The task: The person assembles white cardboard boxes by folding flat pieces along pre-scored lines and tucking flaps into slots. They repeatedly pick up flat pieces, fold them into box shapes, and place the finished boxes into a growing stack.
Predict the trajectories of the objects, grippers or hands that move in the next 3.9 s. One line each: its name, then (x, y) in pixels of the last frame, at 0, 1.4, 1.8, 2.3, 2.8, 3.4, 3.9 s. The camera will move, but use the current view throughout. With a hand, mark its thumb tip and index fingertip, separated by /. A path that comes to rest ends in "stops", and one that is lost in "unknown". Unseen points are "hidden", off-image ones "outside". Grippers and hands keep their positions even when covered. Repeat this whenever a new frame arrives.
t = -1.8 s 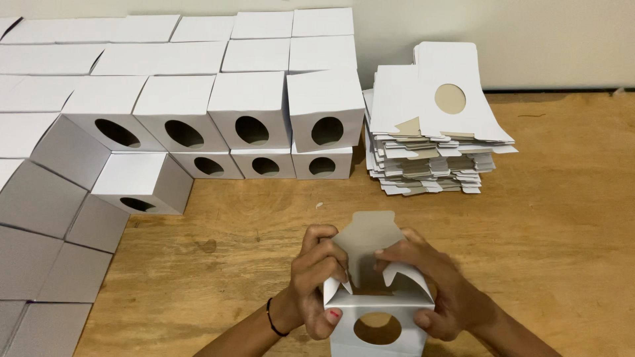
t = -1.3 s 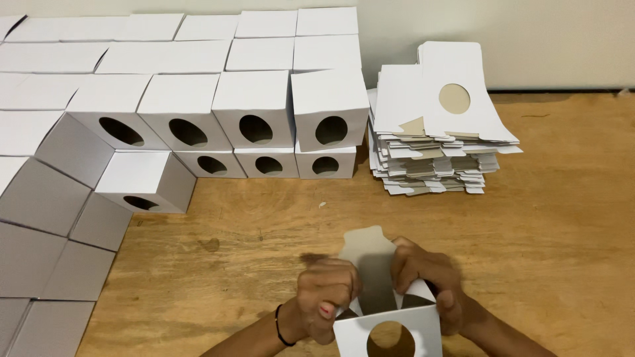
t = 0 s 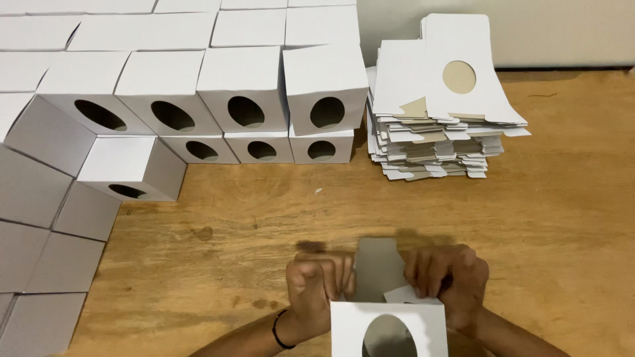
white cardboard box with round window: (387, 319) (399, 315) (390, 310) (404, 293) (392, 270) (375, 223) (386, 227)
left hand: (317, 265)/(331, 303) (334, 246)/(334, 281) (331, 247)/(355, 278) (364, 253)/(376, 246) (382, 253)/(370, 214) (361, 221)/(330, 182) (372, 272)/(337, 184)
right hand: (443, 268)/(435, 300) (447, 214)/(439, 265) (457, 223)/(435, 266) (486, 188)/(458, 224) (469, 179)/(443, 201) (391, 213)/(396, 175) (406, 260)/(429, 185)

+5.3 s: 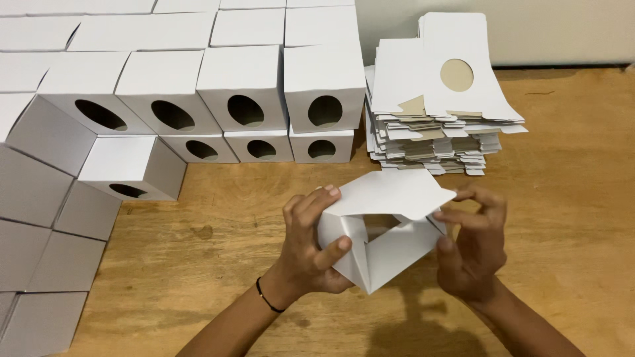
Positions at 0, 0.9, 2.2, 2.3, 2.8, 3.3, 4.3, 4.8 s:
white cardboard box with round window: (380, 232) (373, 238) (376, 252) (378, 252) (377, 252) (377, 251) (382, 262) (386, 262)
left hand: (369, 269)/(346, 240) (342, 264)/(349, 263) (356, 288)/(330, 269) (352, 282)/(332, 256) (368, 303)/(335, 266) (376, 304)/(323, 261) (348, 268)/(341, 268) (375, 299)/(343, 268)
right hand: (449, 240)/(438, 218) (402, 280)/(398, 234) (408, 316)/(405, 257) (410, 314)/(410, 257) (400, 295)/(399, 249) (391, 295)/(407, 252) (402, 301)/(419, 266) (413, 305)/(436, 283)

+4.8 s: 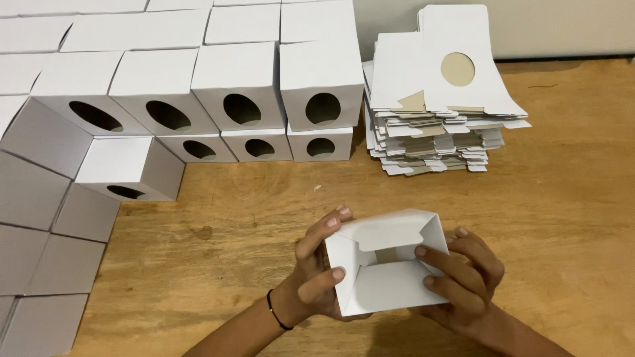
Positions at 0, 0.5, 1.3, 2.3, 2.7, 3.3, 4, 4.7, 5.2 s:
white cardboard box with round window: (386, 262) (400, 266) (399, 238) (390, 246) (379, 247) (374, 266) (373, 271) (398, 214) (390, 213)
left hand: (375, 299)/(341, 269) (384, 319)/(341, 280) (390, 291)/(336, 224) (380, 293)/(343, 227) (340, 244)/(333, 180) (347, 247)/(363, 212) (340, 262)/(360, 202) (359, 251)/(359, 234) (366, 240)/(375, 237)
right hand: (414, 304)/(437, 282) (433, 291)/(461, 265) (447, 237)/(451, 240) (426, 239)/(415, 233) (444, 234)/(457, 193) (399, 239)/(380, 211) (402, 234)/(384, 189) (408, 238)/(427, 165) (407, 248)/(417, 175)

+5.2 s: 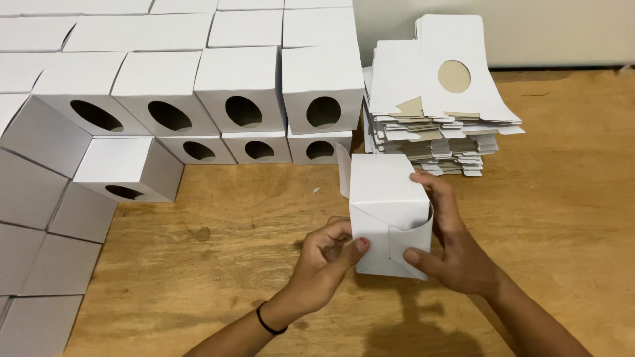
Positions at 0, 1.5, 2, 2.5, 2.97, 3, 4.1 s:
white cardboard box with round window: (389, 214) (389, 218) (386, 218) (379, 211) (370, 218) (368, 216) (355, 201)
left hand: (365, 241)/(374, 238) (361, 235)/(372, 240) (360, 234)/(371, 241) (373, 246)/(377, 222) (382, 260)/(392, 241) (381, 258)/(392, 240) (353, 256)/(362, 238)
right hand: (404, 249)/(415, 178) (399, 259)/(404, 192) (404, 259)/(401, 183) (401, 244)/(424, 179) (405, 238)/(403, 199) (401, 239)/(402, 199) (394, 264)/(413, 214)

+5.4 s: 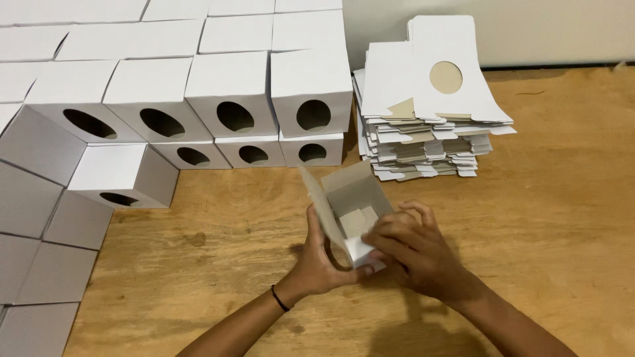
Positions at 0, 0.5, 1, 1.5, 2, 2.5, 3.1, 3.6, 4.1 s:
white cardboard box with round window: (355, 216) (358, 218) (352, 207) (382, 259) (390, 270) (391, 267) (379, 246) (370, 228) (375, 231)
left hand: (371, 268)/(335, 200) (365, 268)/(329, 190) (354, 256)/(325, 182) (360, 300)/(373, 215) (361, 311)/(380, 218) (363, 306)/(381, 219) (352, 283)/(364, 205) (351, 281)/(351, 192) (348, 273)/(351, 204)
right hand: (370, 252)/(370, 241) (360, 260)/(365, 255) (382, 235)/(379, 237) (389, 231)/(387, 218) (387, 233)/(389, 235) (398, 230)/(398, 236) (400, 236)/(397, 209) (405, 267)/(401, 207) (432, 261)/(379, 215)

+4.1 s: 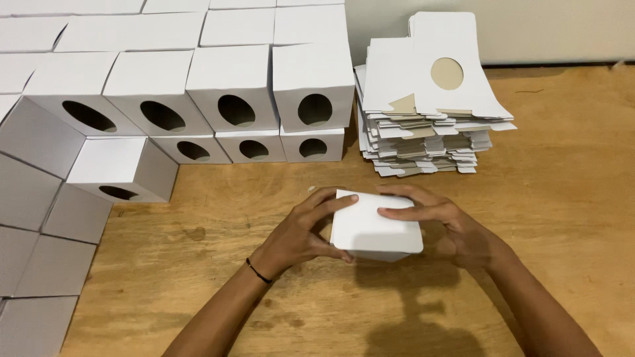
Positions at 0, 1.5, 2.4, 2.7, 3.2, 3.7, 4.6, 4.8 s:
white cardboard box with round window: (376, 225) (367, 261) (365, 243) (371, 209) (369, 206) (368, 206) (373, 203) (378, 204)
left hand: (349, 266)/(352, 199) (349, 218)/(351, 229) (326, 211)/(333, 227) (358, 234)/(360, 219) (361, 231)/(365, 222) (361, 229)/(365, 224) (361, 238)/(334, 169) (362, 242)/(340, 174)
right hand: (432, 254)/(380, 210) (368, 224)/(368, 228) (364, 287)/(346, 235) (367, 244)/(360, 216) (368, 233)/(368, 227) (372, 230)/(373, 227) (377, 227)/(370, 223) (387, 220)/(381, 217)

